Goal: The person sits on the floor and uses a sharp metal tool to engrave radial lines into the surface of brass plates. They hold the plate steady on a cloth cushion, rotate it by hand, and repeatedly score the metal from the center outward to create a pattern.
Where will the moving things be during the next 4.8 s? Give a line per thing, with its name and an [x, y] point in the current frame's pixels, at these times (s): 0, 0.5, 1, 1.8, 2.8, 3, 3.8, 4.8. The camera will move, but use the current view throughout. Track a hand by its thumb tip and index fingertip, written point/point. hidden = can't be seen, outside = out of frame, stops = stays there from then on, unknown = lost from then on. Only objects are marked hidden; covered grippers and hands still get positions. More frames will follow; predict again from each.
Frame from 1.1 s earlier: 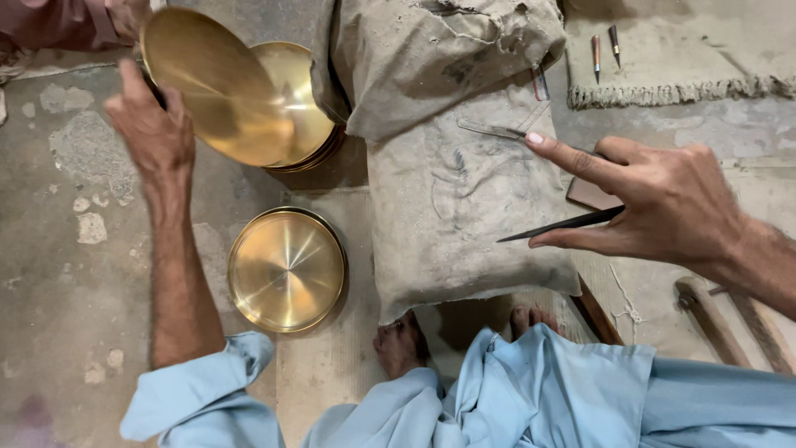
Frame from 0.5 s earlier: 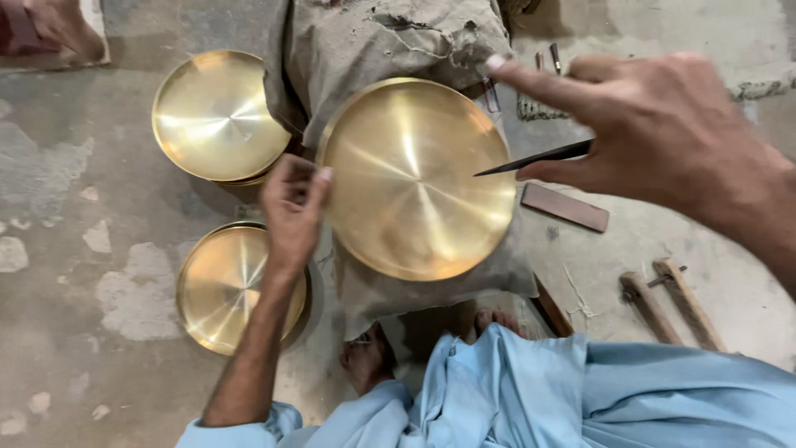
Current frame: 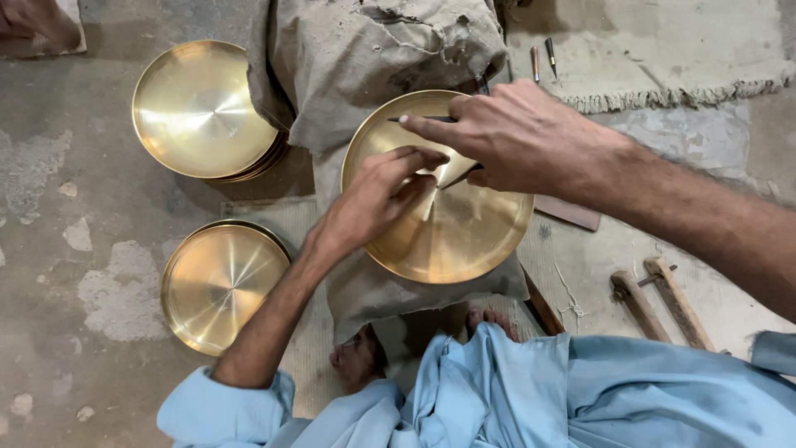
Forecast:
metal divider scribing tool: [463, 174] [423, 118] [420, 119] [379, 144] [382, 145] [368, 172] [450, 147] [393, 134]
left hand: [425, 180]/[434, 157] [450, 180]/[450, 169] [450, 179]/[450, 171] [347, 154]/[351, 148] [341, 139]/[349, 134] [347, 126]/[353, 129] [347, 160]/[354, 155] [348, 162]/[346, 167]
right hand: [475, 183]/[404, 116] [449, 161]/[399, 115] [450, 158]/[399, 116] [436, 150]/[436, 132] [408, 152]/[361, 153] [397, 174]/[407, 144] [460, 187]/[481, 121] [442, 140]/[423, 126]

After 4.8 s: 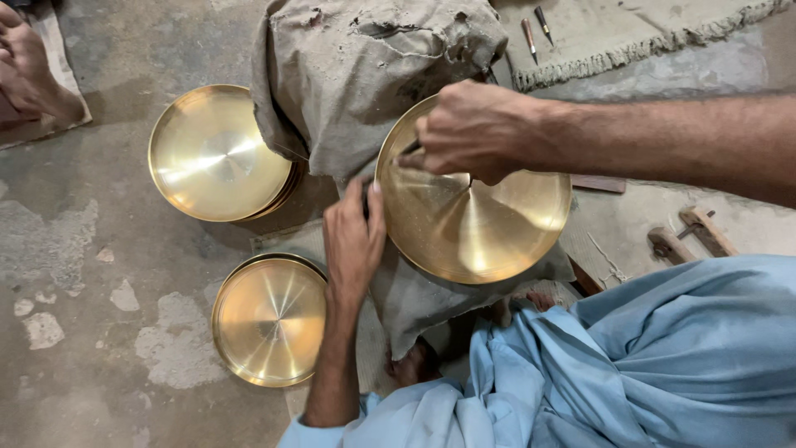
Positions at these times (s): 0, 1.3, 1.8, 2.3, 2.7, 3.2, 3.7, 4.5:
metal divider scribing tool: [414, 147] [476, 173] [476, 173] [411, 159] [472, 170] [478, 152] [406, 152] [474, 174]
left hand: [379, 186]/[376, 190] [390, 213]/[384, 222] [388, 206]/[382, 185] [371, 174]/[373, 167] [380, 175]/[378, 161] [392, 223]/[384, 209] [382, 142]/[382, 144] [377, 166]/[373, 165]
right hand: [465, 143]/[442, 132] [483, 173]/[456, 116] [486, 180]/[425, 124] [439, 158]/[423, 143] [477, 161]/[444, 127] [498, 183]/[529, 120] [451, 150]/[425, 146] [477, 160]/[437, 114]

